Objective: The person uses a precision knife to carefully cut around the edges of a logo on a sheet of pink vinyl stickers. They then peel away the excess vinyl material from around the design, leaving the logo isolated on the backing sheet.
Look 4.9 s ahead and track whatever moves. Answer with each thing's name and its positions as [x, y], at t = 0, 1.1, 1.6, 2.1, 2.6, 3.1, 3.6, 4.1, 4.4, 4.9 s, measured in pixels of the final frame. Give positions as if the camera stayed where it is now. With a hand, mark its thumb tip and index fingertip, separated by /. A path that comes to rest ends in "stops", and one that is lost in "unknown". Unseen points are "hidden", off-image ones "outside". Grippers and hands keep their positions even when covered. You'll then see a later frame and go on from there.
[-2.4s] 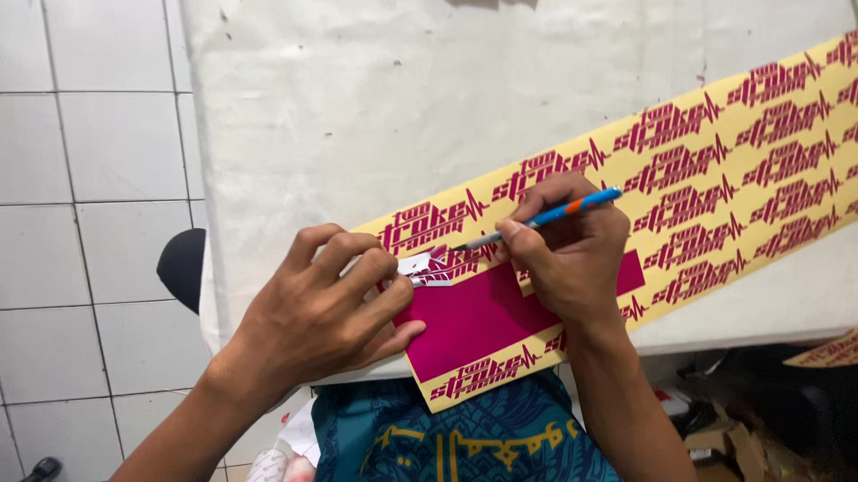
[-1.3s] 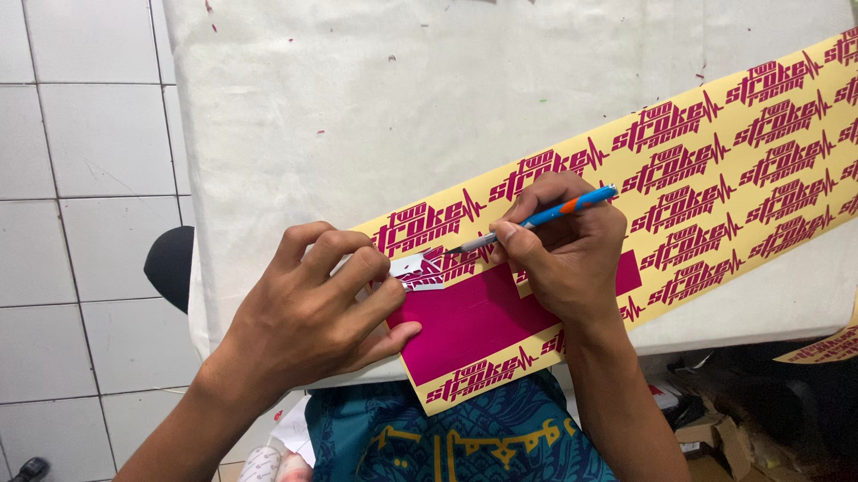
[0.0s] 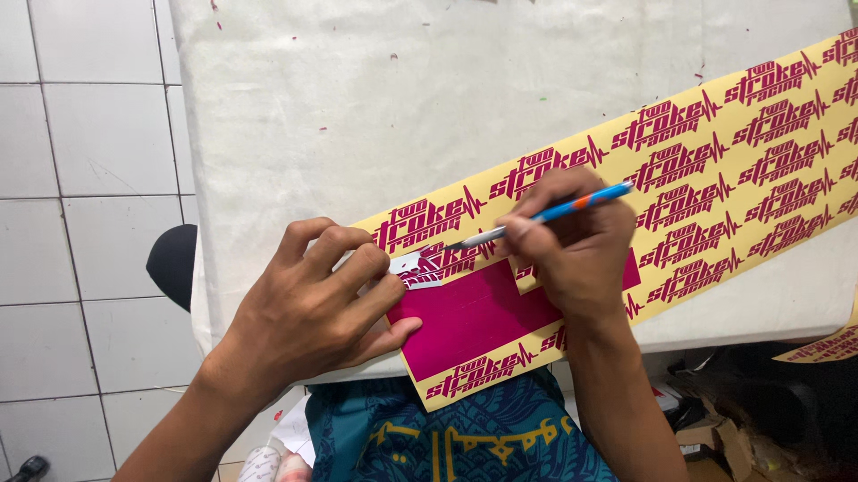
blue and orange precision knife: [542, 217] [530, 229] [529, 229] [525, 228] [508, 237] [553, 225] [525, 234] [520, 239] stops
strip of excess pink vinyl with white underside: [418, 269] [414, 268] [410, 270] [409, 271] [406, 272] [401, 275] [390, 281] [383, 291] stops
left hand: [429, 317]/[380, 288] [431, 320]/[370, 285] [431, 319]/[366, 285] [431, 317]/[366, 282] [431, 316]/[363, 288] [414, 332]/[355, 302] [411, 341]/[346, 306] [400, 353]/[323, 321] [398, 348]/[319, 322] [389, 345]/[315, 315]
right hand: [504, 214]/[524, 213] [491, 224]/[511, 229] [489, 222]/[509, 227] [490, 224]/[506, 226] [473, 233]/[493, 229] [526, 217]/[544, 219] [493, 225]/[513, 231] [481, 232]/[502, 235] stops

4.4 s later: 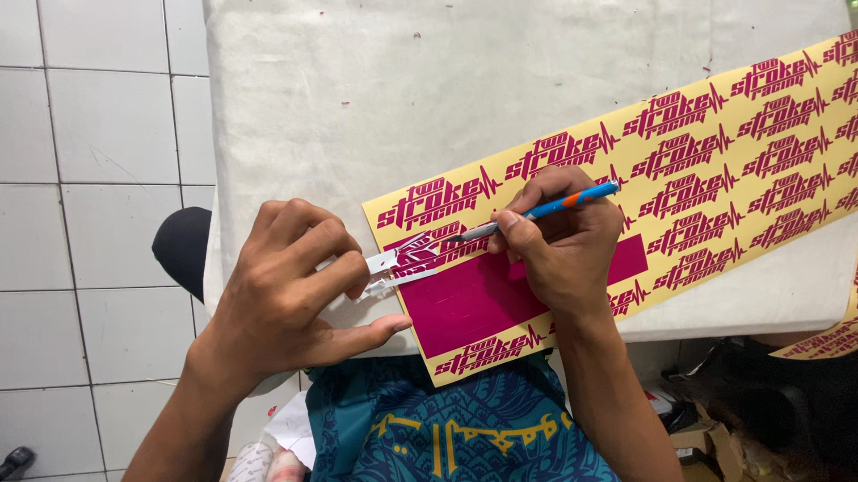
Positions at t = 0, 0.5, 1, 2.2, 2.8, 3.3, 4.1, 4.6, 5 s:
blue and orange precision knife: [534, 214] [534, 217] [530, 215] [532, 224] [529, 224] [529, 225] [522, 223] [583, 195] [518, 209]
strip of excess pink vinyl with white underside: [401, 262] [398, 262] [397, 256] [395, 256] [394, 255] [392, 256] [390, 256] [383, 260] [378, 258]
left hand: [416, 319]/[340, 291] [408, 316]/[336, 284] [409, 313]/[341, 273] [398, 271]/[338, 266] [398, 271]/[338, 266] [395, 271]/[334, 266] [394, 273]/[332, 268] [383, 282]/[323, 276] [380, 283]/[320, 272]
right hand: [500, 207]/[520, 209] [502, 210]/[524, 209] [495, 207]/[517, 210] [497, 219]/[516, 222] [495, 219]/[511, 224] [492, 221]/[515, 224] [488, 217]/[509, 216] [558, 180]/[578, 183] [487, 196]/[507, 204]

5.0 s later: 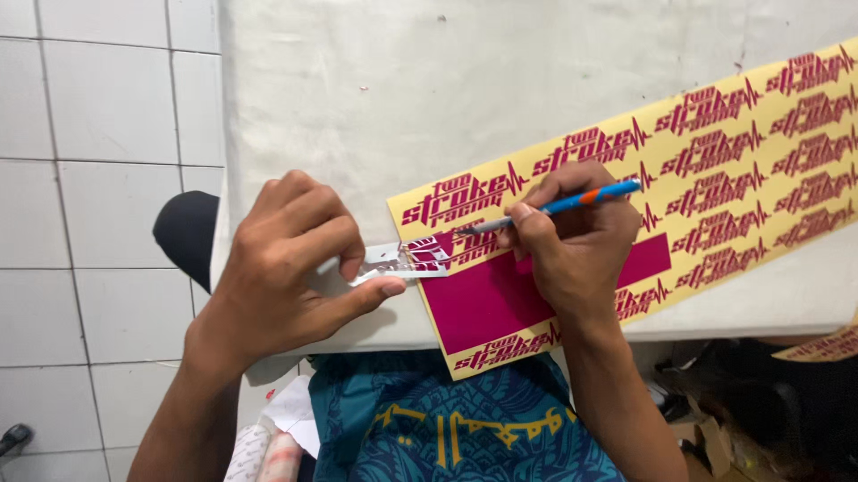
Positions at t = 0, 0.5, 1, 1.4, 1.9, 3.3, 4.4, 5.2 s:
blue and orange precision knife: [550, 209] [544, 212] [547, 218] [546, 218] [551, 222] [566, 209] [593, 215] [694, 260]
strip of excess pink vinyl with white underside: [404, 258] [403, 260] [397, 261] [394, 261] [388, 262] [358, 262] outside outside
left hand: [407, 284]/[343, 272] [403, 283]/[340, 273] [381, 277]/[325, 275] [379, 276]/[324, 274] [368, 275]/[314, 276] [294, 268]/[271, 269] outside outside
right hand: [516, 195]/[538, 204] [513, 202]/[532, 208] [517, 207]/[536, 210] [513, 208]/[533, 211] [515, 217]/[539, 214] [539, 203]/[557, 202] [578, 206]/[590, 210] [663, 246]/[697, 255]

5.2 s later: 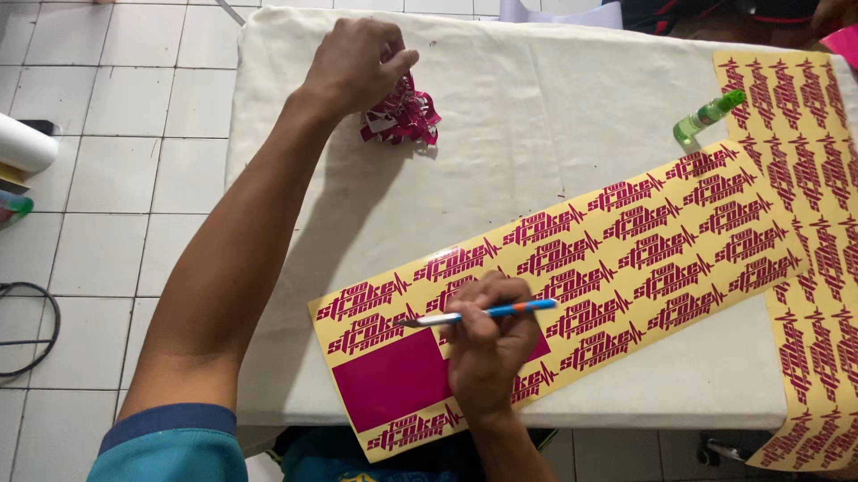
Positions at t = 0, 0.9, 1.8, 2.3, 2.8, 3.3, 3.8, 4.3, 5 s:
blue and orange precision knife: [480, 315] [543, 308] [485, 294] [487, 294] [484, 294] [483, 294] [483, 294] [483, 294] [477, 301]
left hand: [415, 55]/[401, 63] [418, 406]/[398, 341] [415, 382]/[402, 351] [416, 381]/[403, 350] [416, 382]/[403, 351] [415, 381]/[402, 350] [420, 376]/[412, 331] [422, 375]/[412, 330] [456, 401]/[445, 347]
right hand: [459, 306]/[478, 311] [530, 300]/[543, 302] [466, 292]/[474, 292] [469, 291]/[476, 292] [465, 293]/[473, 293] [465, 291]/[473, 292] [465, 293]/[473, 291] [465, 291]/[473, 293] [460, 301]/[467, 300]

